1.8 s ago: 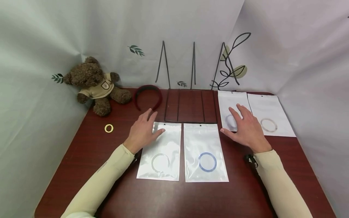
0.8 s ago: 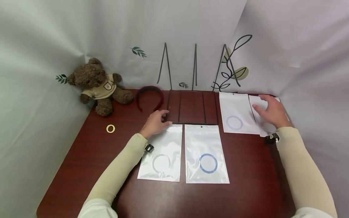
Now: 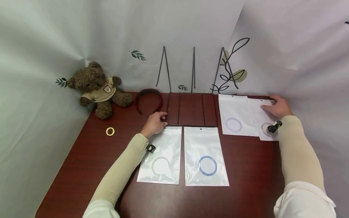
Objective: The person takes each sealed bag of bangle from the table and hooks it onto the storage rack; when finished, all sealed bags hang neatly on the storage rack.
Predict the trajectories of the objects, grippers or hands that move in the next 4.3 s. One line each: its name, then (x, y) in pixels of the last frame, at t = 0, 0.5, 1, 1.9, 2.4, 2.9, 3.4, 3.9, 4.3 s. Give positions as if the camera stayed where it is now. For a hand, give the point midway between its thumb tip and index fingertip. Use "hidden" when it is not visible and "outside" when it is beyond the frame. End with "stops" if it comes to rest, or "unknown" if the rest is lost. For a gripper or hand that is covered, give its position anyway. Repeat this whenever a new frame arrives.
white sealed bag with pinkish-brown bangle: (268, 119) (268, 120) (265, 121) (267, 119) (261, 112) (252, 117) (244, 114) (232, 112) (231, 110)
right hand: (267, 100) (266, 102) (269, 100) (282, 91) (281, 86) (277, 85) (270, 87) (256, 87) (255, 85)

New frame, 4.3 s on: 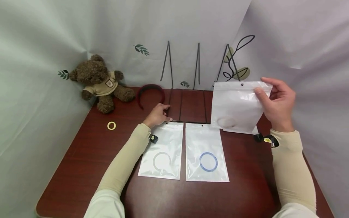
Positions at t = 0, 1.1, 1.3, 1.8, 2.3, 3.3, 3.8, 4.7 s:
white sealed bag with pinkish-brown bangle: (238, 106) (226, 85) (224, 81) (223, 73) (223, 70) stops
white sealed bag with lavender bangle: (240, 131) (240, 131) (240, 131) (240, 131) (240, 131) (240, 131) (240, 131) (241, 116)
right hand: (260, 83) (246, 63) (244, 58) (241, 51) (243, 48) (245, 87) (241, 97) (250, 101)

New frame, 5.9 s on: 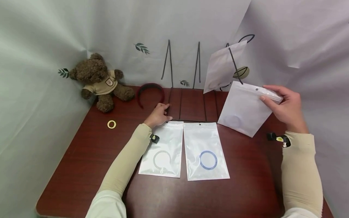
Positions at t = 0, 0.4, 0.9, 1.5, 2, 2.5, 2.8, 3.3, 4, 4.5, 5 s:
white sealed bag with lavender bangle: (248, 108) (248, 107) (239, 104) (232, 96) (226, 84) (224, 77) (225, 74) (224, 73) (227, 74) stops
right hand: (264, 92) (262, 93) (254, 89) (246, 77) (241, 66) (238, 58) (238, 53) (239, 52) (261, 56) (243, 86) (220, 107)

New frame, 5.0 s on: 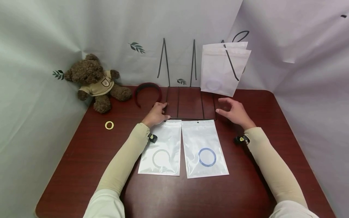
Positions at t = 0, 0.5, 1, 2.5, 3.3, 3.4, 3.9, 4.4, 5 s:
white sealed bag with blue bangle: (203, 148) (203, 148) (203, 148) (203, 148) (190, 135) (188, 133) (188, 118) (189, 108) (191, 96)
left hand: (166, 109) (166, 109) (166, 110) (183, 127) (174, 110) (172, 108) (173, 101) (177, 95) (177, 83)
right hand: (217, 105) (214, 112) stops

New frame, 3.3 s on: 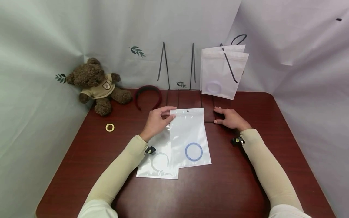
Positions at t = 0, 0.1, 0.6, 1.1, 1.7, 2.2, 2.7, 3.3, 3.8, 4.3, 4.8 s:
white sealed bag with blue bangle: (190, 137) (188, 134) (188, 120) (188, 110) (190, 98) (195, 96) (197, 84) (195, 75) stops
left hand: (173, 112) (172, 110) (172, 103) (176, 97) (176, 85) (176, 78) (176, 68) (176, 57) (171, 58) (167, 79) (158, 106)

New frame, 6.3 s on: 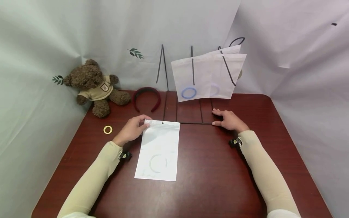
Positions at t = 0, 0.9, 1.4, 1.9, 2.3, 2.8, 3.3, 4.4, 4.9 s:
white sealed bag with pale white bangle: (159, 150) (159, 143) (160, 135) (161, 123) (160, 116) (159, 108) (158, 102) (163, 83) (163, 78)
left hand: (147, 124) (143, 117) (140, 110) (141, 102) (139, 92) (135, 83) (136, 79) (141, 62) (142, 57)

